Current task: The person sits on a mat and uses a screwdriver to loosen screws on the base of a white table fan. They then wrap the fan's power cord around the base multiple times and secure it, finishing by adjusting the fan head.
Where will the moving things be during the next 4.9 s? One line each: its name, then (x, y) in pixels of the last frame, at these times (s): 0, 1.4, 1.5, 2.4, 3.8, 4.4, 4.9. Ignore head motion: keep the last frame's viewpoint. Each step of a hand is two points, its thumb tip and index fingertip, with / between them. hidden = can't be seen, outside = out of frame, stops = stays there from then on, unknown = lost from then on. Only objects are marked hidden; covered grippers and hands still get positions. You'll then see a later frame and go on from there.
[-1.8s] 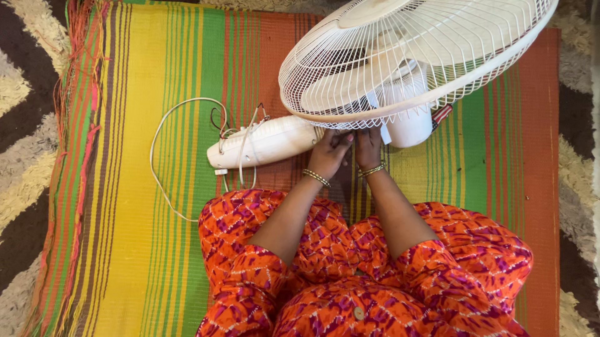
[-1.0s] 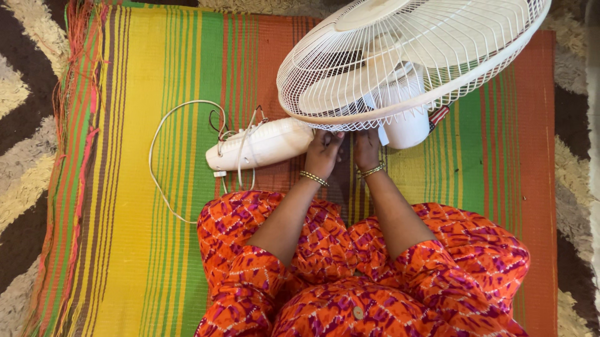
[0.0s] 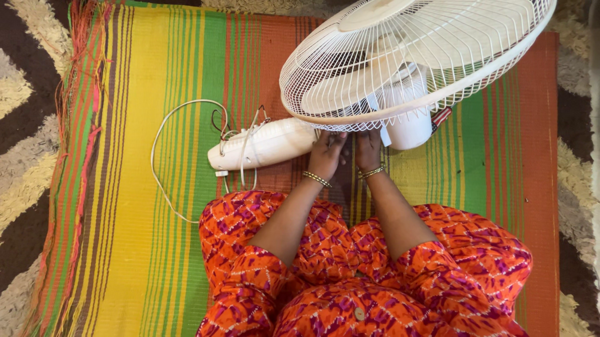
left hand: (345, 133)/(342, 125) (331, 133)/(324, 127) (329, 132)/(322, 125) (322, 130)/(318, 124) (339, 128)/(344, 130) (327, 134)/(320, 123) (337, 133)/(324, 126)

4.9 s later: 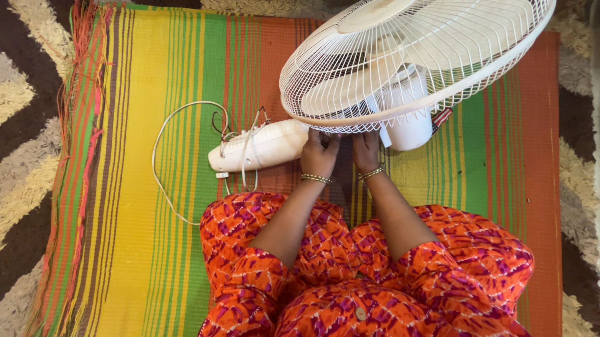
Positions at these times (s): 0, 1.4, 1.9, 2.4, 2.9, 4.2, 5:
left hand: (337, 134)/(325, 128) (335, 132)/(330, 131) (334, 131)/(331, 124) (346, 144)/(345, 140) (334, 135)/(335, 138) (346, 132)/(340, 126) (338, 142)/(337, 130)

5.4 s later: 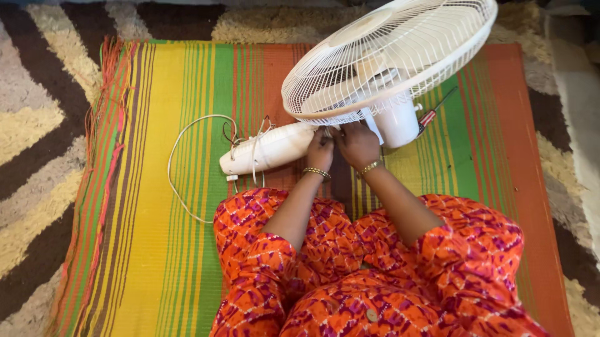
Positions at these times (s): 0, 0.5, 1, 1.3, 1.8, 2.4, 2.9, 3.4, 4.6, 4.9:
white table fan with power cord: (371, 88) (370, 89) (370, 91) (370, 91) (378, 86) (403, 77) (397, 81) (399, 88) (397, 74) (384, 79)
screwdriver with stars-and-stripes handle: (432, 113) (432, 113) (432, 113) (432, 113) (432, 113) (432, 113) (434, 118) (446, 116) (438, 130) (445, 140)
left hand: (330, 141)/(328, 126) (325, 129)/(326, 126) (327, 145)/(330, 149) (290, 144)/(292, 145) (236, 169)/(247, 152) (268, 140)/(236, 124) (266, 135)/(236, 123) (280, 135)/(260, 112) (308, 130)/(293, 104) (300, 132)/(254, 92)
right hand: (334, 130)/(341, 129) (337, 129)/(341, 134) (338, 122)/(343, 129) (390, 141)/(396, 142) (405, 150)/(407, 149) (404, 144)/(420, 129) (415, 131)/(428, 132) (449, 123)/(440, 123) (405, 164)/(419, 144) (416, 165)/(429, 150)

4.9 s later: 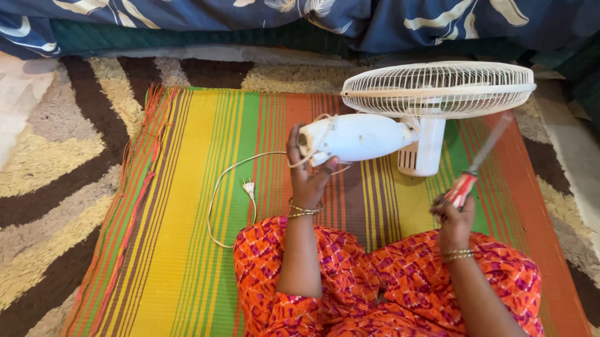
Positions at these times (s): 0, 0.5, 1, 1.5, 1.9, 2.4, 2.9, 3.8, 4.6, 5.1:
screwdriver with stars-and-stripes handle: (468, 179) (389, 206) (378, 195) (377, 194) (367, 192) (371, 192) (362, 197) (363, 198) (365, 201) (358, 212)
left hand: (338, 159)/(298, 123) (318, 146)/(278, 132) (323, 149)/(288, 133) (320, 151)/(284, 137) (318, 151)/(280, 139) (317, 152)/(279, 139) (314, 154)/(278, 143) stops
right hand: (441, 202)/(452, 188) (408, 234)/(391, 218) (405, 211)/(378, 211) (384, 217)/(391, 197) (380, 210)/(370, 190) (383, 218)/(387, 205) (397, 216)/(368, 231) (382, 215)/(367, 226) (369, 237)/(378, 216) (368, 232)/(358, 223)

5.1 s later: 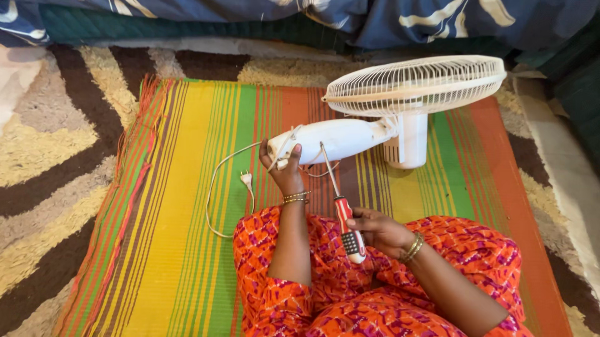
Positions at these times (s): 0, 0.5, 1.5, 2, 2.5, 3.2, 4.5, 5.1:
white table fan with power cord: (397, 113) (400, 114) (438, 120) (452, 126) (454, 133) (454, 143) (435, 151) (427, 145)
screwdriver with stars-and-stripes handle: (341, 203) (367, 191) (412, 191) (418, 197) (440, 200) (449, 203) (441, 197) (434, 186)
left hand: (298, 147)/(265, 140) (296, 149)/(264, 142) (346, 151)/(329, 109) (337, 152)/(325, 105) (348, 162)/(317, 116) (357, 177)/(346, 104) (365, 161)/(366, 112) (361, 138)/(323, 98)
right hand: (349, 220)/(341, 214) (370, 204)/(365, 208) (421, 221)/(430, 203) (425, 226)/(433, 208) (448, 228)/(457, 207) (453, 228)/(464, 209) (458, 215)/(452, 200) (440, 204)/(438, 192)

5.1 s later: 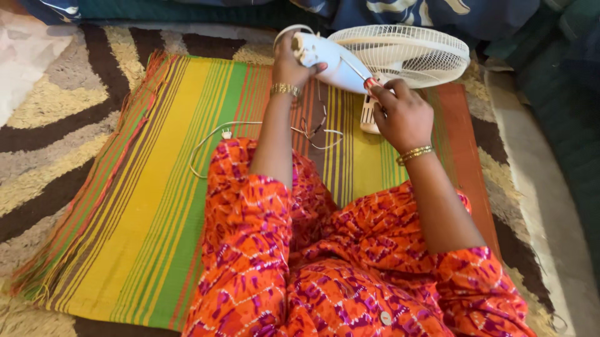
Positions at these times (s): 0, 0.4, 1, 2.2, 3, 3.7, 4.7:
white table fan with power cord: (382, 76) (366, 59) (357, 55) stops
screwdriver with stars-and-stripes handle: (370, 84) (328, 84) (305, 100) (302, 92) (302, 91) (305, 108) (313, 97)
left hand: (327, 68)/(295, 31) (289, 78)/(254, 61) (270, 82)/(242, 72) stops
right hand: (377, 102)/(374, 90) (346, 90)/(353, 86) (307, 131)/(325, 120) (305, 129)/(319, 101) (306, 125)/(305, 112) (314, 139)/(317, 119) (333, 126)/(322, 108)

